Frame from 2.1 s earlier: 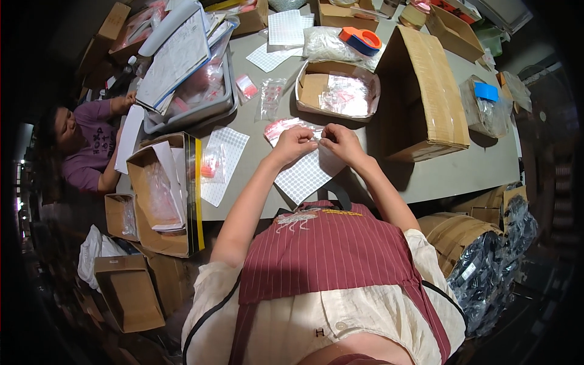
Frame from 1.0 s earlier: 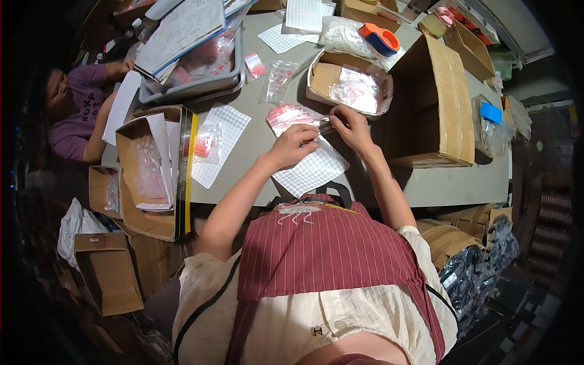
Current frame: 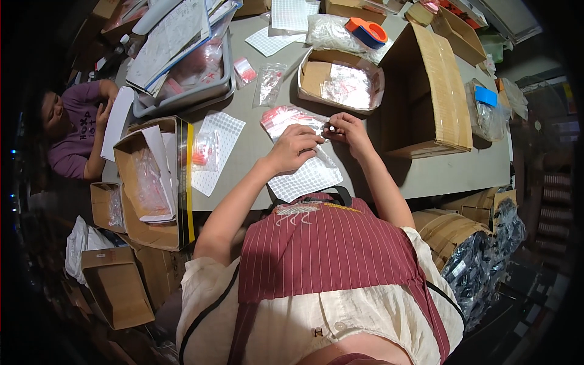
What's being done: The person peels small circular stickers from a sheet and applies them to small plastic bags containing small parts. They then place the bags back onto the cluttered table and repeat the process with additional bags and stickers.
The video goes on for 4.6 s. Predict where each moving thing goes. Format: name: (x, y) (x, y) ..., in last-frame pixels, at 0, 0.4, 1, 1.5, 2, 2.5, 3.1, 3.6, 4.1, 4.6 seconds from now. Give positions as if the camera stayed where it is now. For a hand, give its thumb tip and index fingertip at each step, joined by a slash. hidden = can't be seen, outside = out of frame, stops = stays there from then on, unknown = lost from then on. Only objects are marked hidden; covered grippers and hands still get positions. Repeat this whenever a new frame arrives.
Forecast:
small clear zip bag: hidden hidden hidden hidden hidden hidden hidden hidden (310, 122) (329, 107)
right hand: (332, 120)/(330, 121) (327, 136)/(329, 136) (317, 125)/(317, 122) (316, 134)/(318, 126) (325, 127)/(332, 120) (333, 122)/(336, 119) (330, 135)/(331, 125) (319, 140)/(322, 139) (313, 126)/(317, 121) (342, 106)/(344, 106)

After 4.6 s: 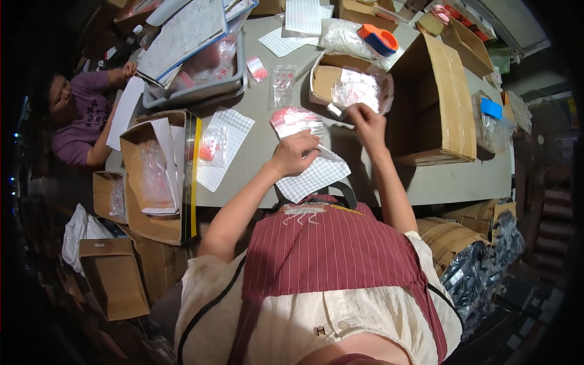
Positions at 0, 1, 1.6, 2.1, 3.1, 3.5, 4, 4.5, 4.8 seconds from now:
small clear zip bag: (338, 110) (356, 91) hidden hidden hidden hidden hidden hidden hidden
small clear zip bag: hidden hidden (311, 124) (306, 122) (358, 89) (356, 90) hidden hidden hidden
right hand: (351, 110)/(352, 111) (322, 132)/(323, 129) (323, 128)/(328, 121) (315, 127)/(316, 119) (363, 94)/(366, 86) (346, 153)/(344, 146) (341, 152)/(341, 147) (316, 133)/(320, 137) (318, 132)/(321, 133)

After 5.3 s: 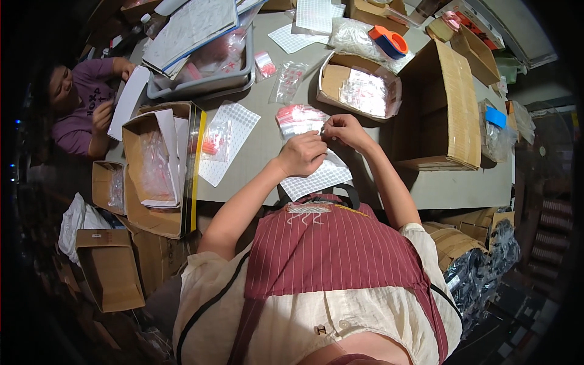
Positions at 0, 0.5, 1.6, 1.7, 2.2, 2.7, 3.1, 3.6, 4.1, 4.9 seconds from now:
right hand: (325, 133)/(327, 136) (330, 134)/(337, 130) (332, 131)/(335, 121) (332, 131)/(336, 124) (329, 124)/(333, 120) (334, 125)/(333, 119) (331, 130)/(325, 124) (328, 130)/(327, 127) (328, 133)/(322, 126) (329, 122)/(332, 112)

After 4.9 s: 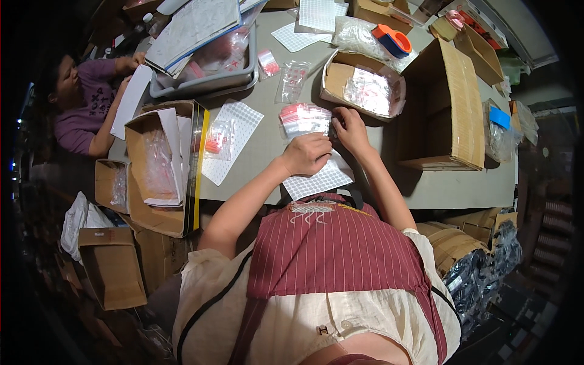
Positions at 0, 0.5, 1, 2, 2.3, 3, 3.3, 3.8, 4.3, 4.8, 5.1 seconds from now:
white sheet of round stickers: (318, 174) (318, 173) (318, 174) (319, 172) (320, 160) (320, 163) (321, 160) (319, 161) (319, 158) (318, 163) (320, 164)
small clear zip bags: (318, 121) (323, 121) (335, 134) (372, 91) (370, 89) hidden hidden hidden hidden hidden hidden
left hand: (328, 155)/(327, 150) (326, 155)/(329, 149) (327, 154)/(330, 149) (326, 153)/(325, 149) (322, 142)/(328, 131) (322, 141)/(327, 130) (322, 141)/(326, 130) (322, 142)/(327, 133) (322, 142)/(324, 137) stops
right hand: (333, 121)/(336, 112) (337, 122)/(340, 120) (342, 135)/(340, 136) (379, 96)/(382, 87) (359, 141)/(361, 136) (355, 156)/(358, 149) (354, 154)/(356, 148) (352, 152)/(353, 146) (351, 154)/(353, 146) (352, 157)/(351, 150) (352, 158)/(353, 153)

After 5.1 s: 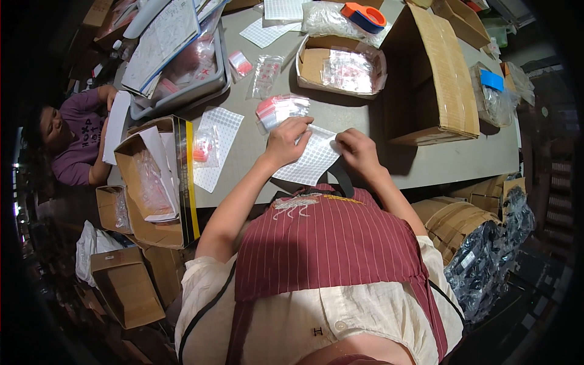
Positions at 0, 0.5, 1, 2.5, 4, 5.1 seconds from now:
white sheet of round stickers: (308, 155) (319, 153) (319, 154) (322, 153) (319, 155) (307, 141)
small clear zip bags: hidden (303, 109) (303, 109) (303, 109) (312, 113) (334, 100)
left hand: (309, 133)/(307, 129) (316, 145)/(313, 140) (318, 147)/(316, 141) (318, 147)/(315, 142) (317, 146)/(318, 139) (303, 138)/(304, 127)
right hand: (341, 144)/(341, 139) (328, 114)/(329, 117) (320, 115)/(327, 111) (316, 115)/(312, 102) (333, 119)/(323, 108) (330, 100)/(332, 99)

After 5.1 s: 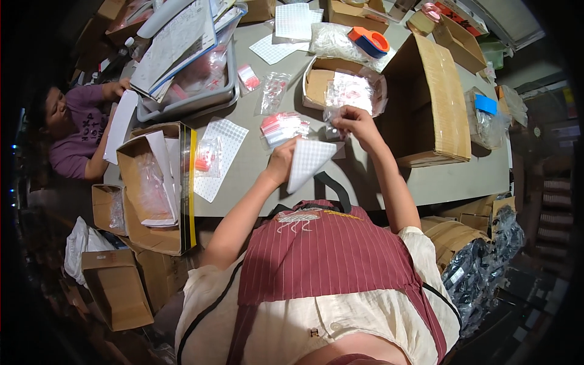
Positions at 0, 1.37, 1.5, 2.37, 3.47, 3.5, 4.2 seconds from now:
white sheet of round stickers: (308, 160) (308, 160) (307, 164) (299, 166) (300, 175) stops
small clear zip bags: (336, 121) (352, 94) (352, 94) hidden hidden hidden hidden
left hand: (304, 156)/(305, 146) (311, 151)/(308, 142) (308, 151)/(306, 143) (308, 145)/(306, 148) stops
right hand: (332, 122)/(334, 120) (327, 151)/(321, 141) (326, 143)/(319, 146) (326, 132)/(318, 127) (319, 155)/(315, 143) (319, 156)/(315, 145) (324, 155)/(324, 150)

